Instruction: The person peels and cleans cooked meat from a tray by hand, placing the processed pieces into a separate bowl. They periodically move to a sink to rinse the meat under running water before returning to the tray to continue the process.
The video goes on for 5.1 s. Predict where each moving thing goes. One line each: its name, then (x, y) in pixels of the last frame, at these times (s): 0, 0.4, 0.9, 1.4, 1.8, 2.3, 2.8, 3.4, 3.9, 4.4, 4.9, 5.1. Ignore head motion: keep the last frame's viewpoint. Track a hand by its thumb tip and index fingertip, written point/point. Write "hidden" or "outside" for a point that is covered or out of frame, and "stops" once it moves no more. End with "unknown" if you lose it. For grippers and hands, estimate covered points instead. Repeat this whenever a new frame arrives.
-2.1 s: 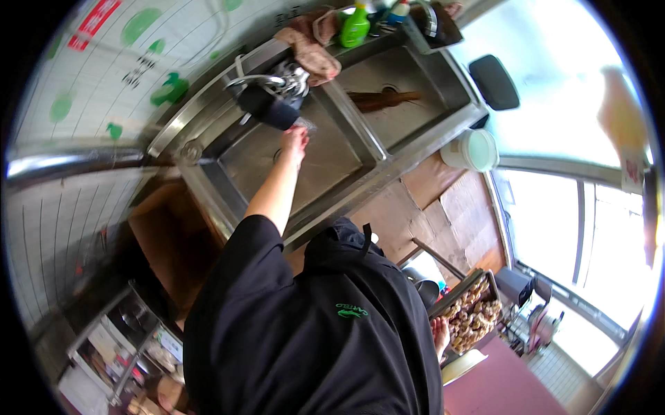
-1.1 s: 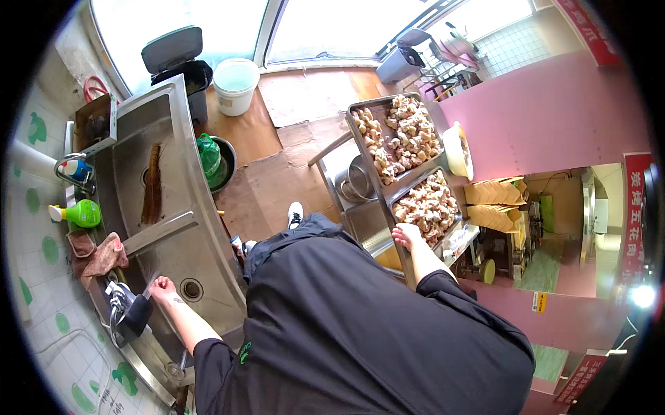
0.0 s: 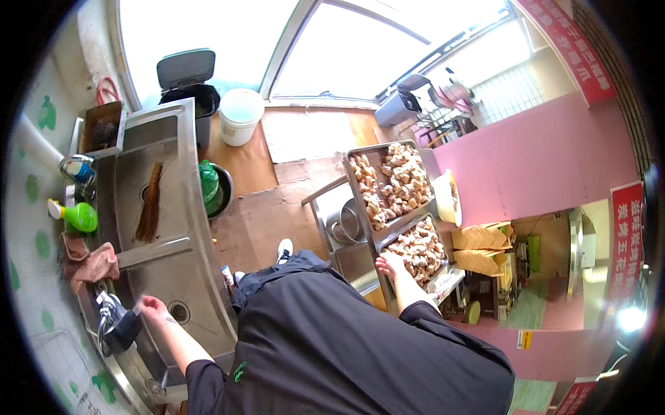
pale cooked meat piece: hidden hidden hidden hidden hidden (376, 191) (419, 192) (433, 183) (433, 189) (425, 204) (428, 257) (431, 255)
left hand: (141, 296)/(142, 299) (144, 296)/(147, 297) (153, 309)/(154, 310) (122, 331)/(123, 328) (170, 339)/(164, 342) (155, 303)/(144, 306) (383, 171)/(383, 169) (430, 187)/(429, 181) (430, 191)/(427, 190) (423, 196)/(418, 202) (384, 189)/(378, 186) (390, 188)/(382, 189)
right hand: (381, 253)/(380, 254) (384, 243)/(382, 245) (393, 237)/(391, 238) (380, 246)/(378, 247) (392, 225)/(390, 225) (373, 191)/(379, 194) (425, 194)/(417, 191) (441, 184)/(431, 181) (442, 190)/(432, 186) (434, 206)/(428, 202) (430, 253)/(435, 254) (431, 253)/(436, 254)

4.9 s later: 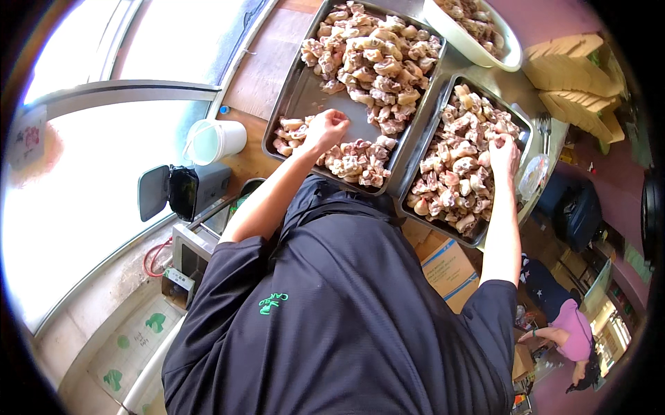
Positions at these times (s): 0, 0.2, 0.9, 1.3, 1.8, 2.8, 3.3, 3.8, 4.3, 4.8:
pale cooked meat piece: (361, 96) (359, 99) (357, 124) (364, 115) (352, 120) (349, 130) (353, 158) (403, 166) (487, 150) hidden
left hand: (349, 122)/(344, 119) (363, 100)/(358, 105) (359, 115)/(364, 115) (344, 118)/(354, 106) (360, 137)/(358, 114) (347, 129)/(351, 124) (353, 134)/(348, 142) (366, 137)/(366, 141) (348, 143)/(349, 142) (338, 147)/(341, 145)
right hand: (493, 141)/(502, 136) (492, 145)/(503, 137) (369, 118)/(363, 119) (384, 106)/(371, 108) (374, 109)/(366, 116) (373, 127)/(366, 110) (375, 168)/(366, 132) (415, 171)/(407, 155) (490, 144)/(498, 143) (409, 107)/(420, 90)

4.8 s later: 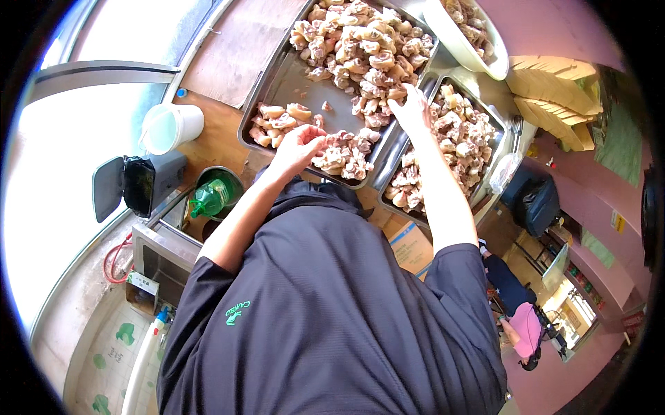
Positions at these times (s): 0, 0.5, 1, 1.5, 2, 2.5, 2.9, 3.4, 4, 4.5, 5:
pale cooked meat piece: hidden (391, 102) (386, 107) (392, 122) (397, 140) (416, 161) (442, 187) (440, 206) hidden hidden hidden
left hand: (324, 140)/(326, 136) (336, 127)/(337, 126) (345, 133)/(345, 132) (385, 139)/(382, 111) (397, 146)/(395, 123) (415, 154)/(419, 148) (393, 151)/(394, 140) (352, 133)/(352, 123) (325, 135)/(328, 129) (334, 134)/(338, 128) (357, 116)/(353, 98)
right hand: (393, 101)/(405, 85) (389, 100)/(405, 93) (383, 104)/(394, 101) (409, 112)/(386, 111) (417, 131)/(395, 129) (435, 157)/(415, 153) (450, 188)/(444, 185) (440, 201)/(444, 204) (370, 140)/(372, 133) (377, 131)/(381, 123) (380, 131)/(386, 118)

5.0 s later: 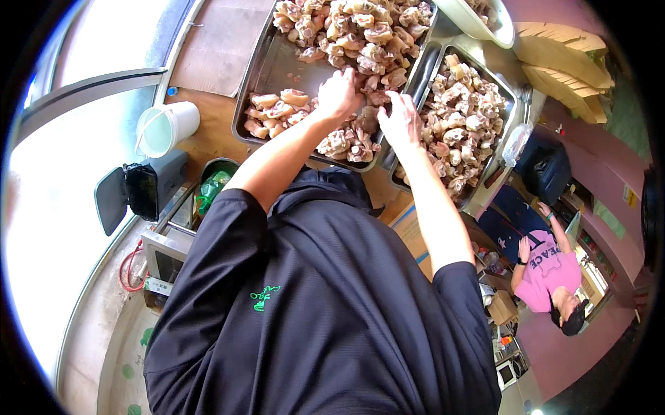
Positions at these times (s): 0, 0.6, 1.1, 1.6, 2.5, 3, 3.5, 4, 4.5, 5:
pale cooked meat piece: (354, 81) (363, 100) (375, 99) (378, 101) (433, 89) hidden hidden hidden hidden hidden
pale cooked meat piece: hidden hidden hidden hidden hidden hidden (371, 57) (387, 59) (388, 81) (371, 80)
left hand: (358, 94)/(351, 76) (366, 108)/(361, 95) (373, 116)/(370, 92) (366, 115)/(373, 100) (349, 115)/(349, 101) (330, 122)/(329, 110) (346, 113)/(340, 98) (345, 102)/(345, 89) (368, 109)/(368, 80) (362, 102)/(364, 76)
right hand: (384, 108)/(390, 94) (376, 110)/(378, 97) (385, 105)/(381, 83) (389, 103)/(382, 81) (440, 83)/(435, 81) (483, 21)/(480, 19) (366, 63)/(378, 47) (384, 64)/(385, 48) (389, 93)/(385, 68) (378, 96)/(381, 70)

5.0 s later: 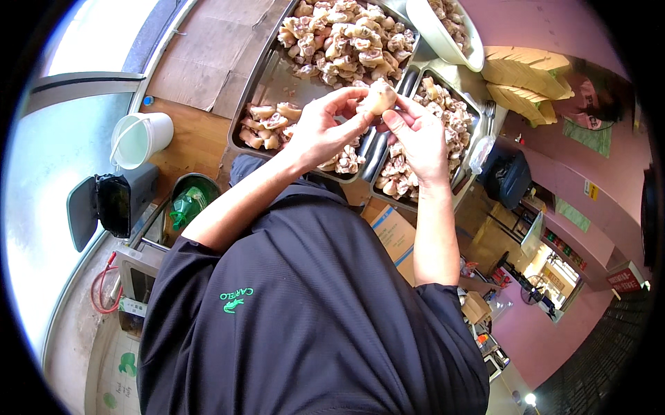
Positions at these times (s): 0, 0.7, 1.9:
left hand: (371, 117)/(371, 95) (371, 129)/(370, 104) (334, 130)/(331, 116)
right hand: (386, 112)/(385, 91) (383, 114)/(375, 103) (362, 62)/(376, 47)

